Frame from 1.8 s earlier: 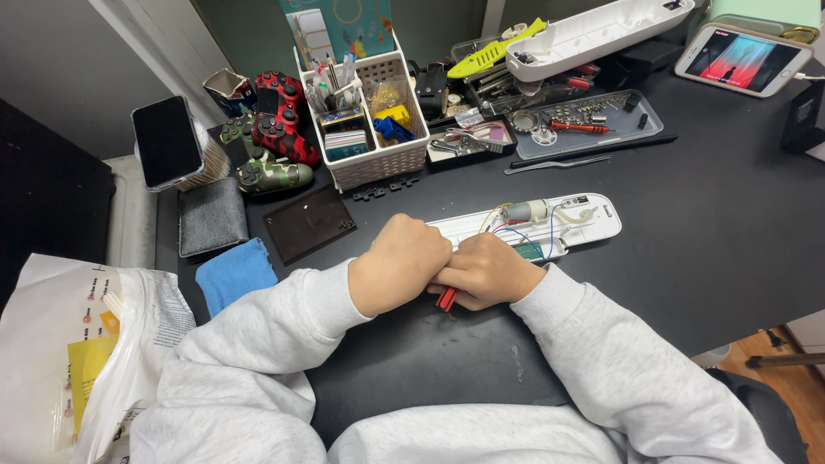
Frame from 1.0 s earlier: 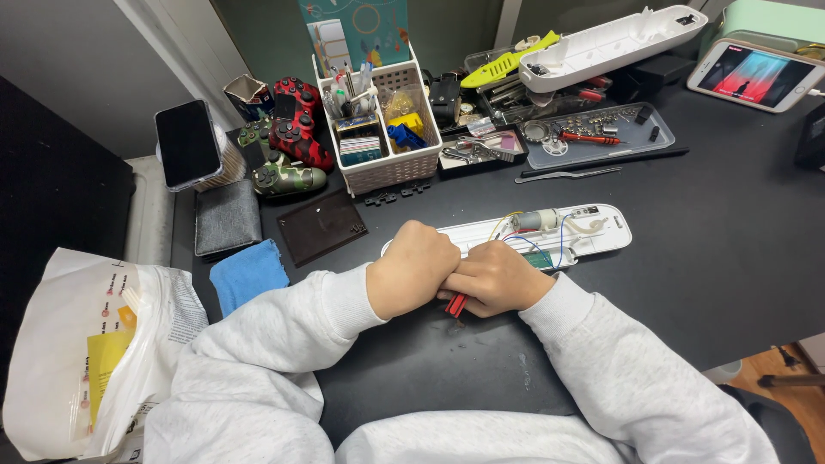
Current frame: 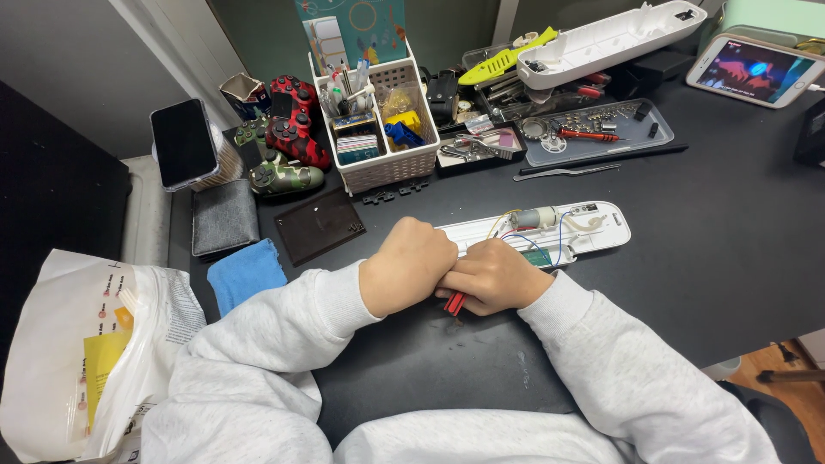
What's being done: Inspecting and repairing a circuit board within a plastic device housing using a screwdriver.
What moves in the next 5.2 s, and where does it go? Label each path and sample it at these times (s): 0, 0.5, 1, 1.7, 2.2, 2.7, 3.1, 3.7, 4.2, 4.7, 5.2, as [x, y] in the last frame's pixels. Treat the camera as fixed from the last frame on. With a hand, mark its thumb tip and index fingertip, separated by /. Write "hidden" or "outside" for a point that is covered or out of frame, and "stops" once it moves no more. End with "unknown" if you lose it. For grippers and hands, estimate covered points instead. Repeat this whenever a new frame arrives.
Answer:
left hand: [432, 268]/[425, 266] [430, 270]/[425, 265] [427, 273]/[422, 268] [432, 285]/[420, 274] [427, 276]/[420, 271] [427, 270]/[422, 271] [428, 269]/[422, 272] [427, 273]/[420, 274] stops

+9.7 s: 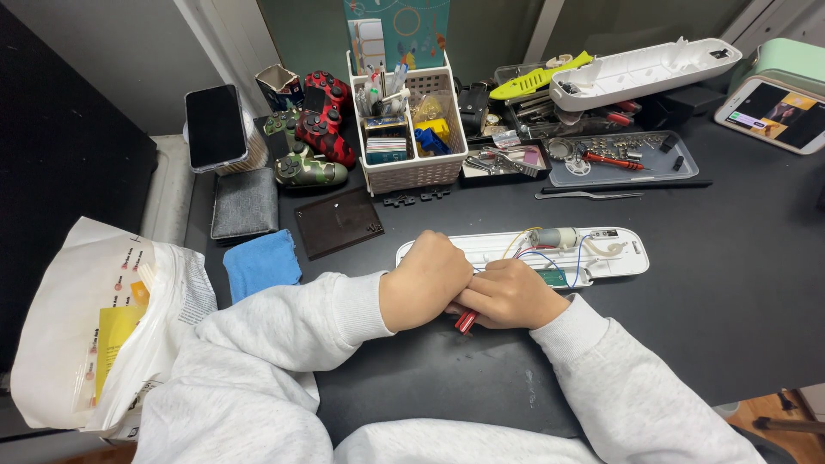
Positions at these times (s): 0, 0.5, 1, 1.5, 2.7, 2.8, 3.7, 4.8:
left hand: [442, 300]/[432, 284] [448, 300]/[436, 284] [440, 288]/[434, 283] stops

